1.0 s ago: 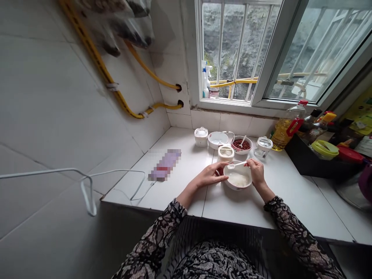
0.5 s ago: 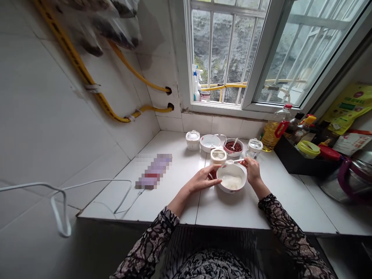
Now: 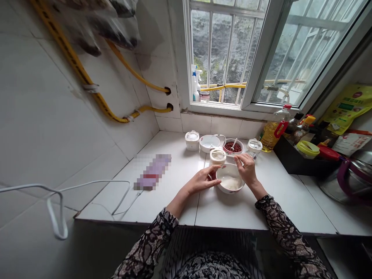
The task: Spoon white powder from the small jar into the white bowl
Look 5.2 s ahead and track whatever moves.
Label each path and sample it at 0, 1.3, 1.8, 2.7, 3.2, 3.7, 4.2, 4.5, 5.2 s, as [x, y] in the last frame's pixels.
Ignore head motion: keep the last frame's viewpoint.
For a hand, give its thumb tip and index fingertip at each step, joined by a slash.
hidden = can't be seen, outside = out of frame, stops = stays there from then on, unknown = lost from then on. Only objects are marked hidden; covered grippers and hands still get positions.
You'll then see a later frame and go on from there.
small white plastic spoon: [229, 156] [230, 172] [232, 169] [231, 155] [227, 173] [229, 170] [227, 173] [228, 170] [230, 152]
right hand: [234, 157]/[232, 160] [234, 164]/[235, 170] [239, 160]/[238, 168] [243, 154]/[240, 160] [230, 165]/[230, 171] [235, 161]/[235, 168] [231, 164]/[230, 170] [234, 161]/[234, 168] [237, 151]/[234, 155]

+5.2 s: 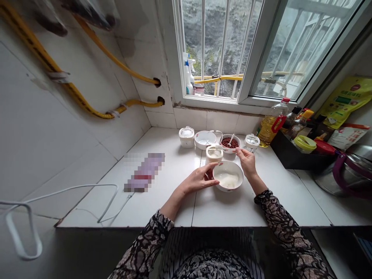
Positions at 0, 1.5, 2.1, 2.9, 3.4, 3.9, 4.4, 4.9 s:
small white plastic spoon: [227, 149] [228, 166] [230, 156] [228, 149] [224, 169] [225, 168] [228, 159] [226, 153]
right hand: [235, 148]/[231, 152] [233, 155]/[235, 164] [236, 147]/[237, 158] [239, 146]/[236, 154] [227, 160]/[229, 167] [229, 158]/[231, 168] [234, 152]/[237, 162] [232, 152]/[231, 157]

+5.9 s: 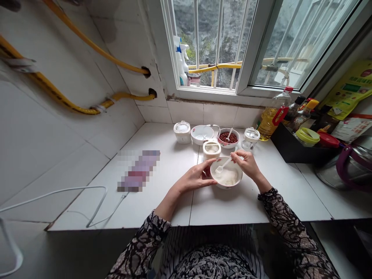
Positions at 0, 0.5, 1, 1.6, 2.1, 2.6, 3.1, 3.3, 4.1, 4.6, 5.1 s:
small white plastic spoon: [225, 164] [227, 159] [227, 143] [227, 158] [224, 166] [225, 167] [226, 163] [228, 159] [225, 146] [222, 169] [228, 162]
right hand: [229, 153]/[231, 162] [233, 149]/[236, 160] [235, 141]/[233, 148] [233, 148]/[234, 158] [227, 155]/[230, 164] [226, 156]/[230, 165] [231, 151]/[234, 161] [234, 147]/[236, 158] [235, 146]/[232, 151] [224, 159]/[229, 168] [232, 149]/[237, 161]

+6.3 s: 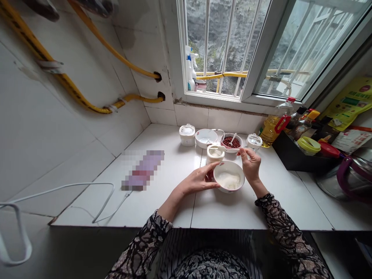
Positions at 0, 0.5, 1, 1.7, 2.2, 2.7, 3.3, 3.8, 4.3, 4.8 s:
small white plastic spoon: [230, 150] [225, 173] [229, 168] [229, 165] [229, 148] [230, 151] [226, 167] [228, 165] stops
right hand: [241, 148]/[238, 156] [227, 161]/[231, 171] [233, 156]/[236, 168] [234, 155]/[236, 166] [237, 145]/[233, 153] [240, 148]/[237, 156] [230, 158]/[231, 168] [235, 153]/[236, 165] [232, 156]/[233, 164] [234, 154]/[236, 165]

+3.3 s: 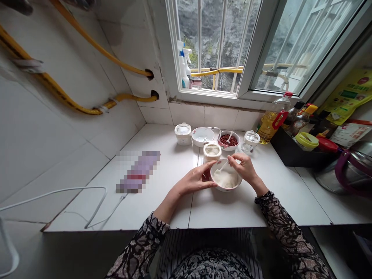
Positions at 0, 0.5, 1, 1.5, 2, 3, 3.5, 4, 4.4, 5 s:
small white plastic spoon: [223, 166] [225, 163] [225, 164] [226, 164] [226, 157] [226, 151] [221, 169] stops
right hand: [227, 156]/[228, 166] [231, 151]/[233, 163] [229, 154]/[230, 162] [231, 151]/[234, 163] [233, 147]/[233, 157] [234, 148]/[231, 155] [224, 159]/[225, 166] stops

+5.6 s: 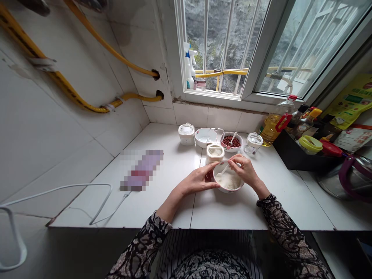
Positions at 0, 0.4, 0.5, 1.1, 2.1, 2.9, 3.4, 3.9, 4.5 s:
small white plastic spoon: [224, 170] [224, 171] [224, 171] [224, 171] [229, 164] [230, 151] [225, 172] [230, 166] [228, 150]
right hand: [227, 160]/[229, 168] [227, 160]/[228, 168] [227, 160]/[229, 168] [227, 160]/[228, 168] [235, 154]/[236, 163] [241, 148]/[237, 156] [226, 160]/[230, 171] [235, 153]/[237, 165] [237, 146]/[234, 153]

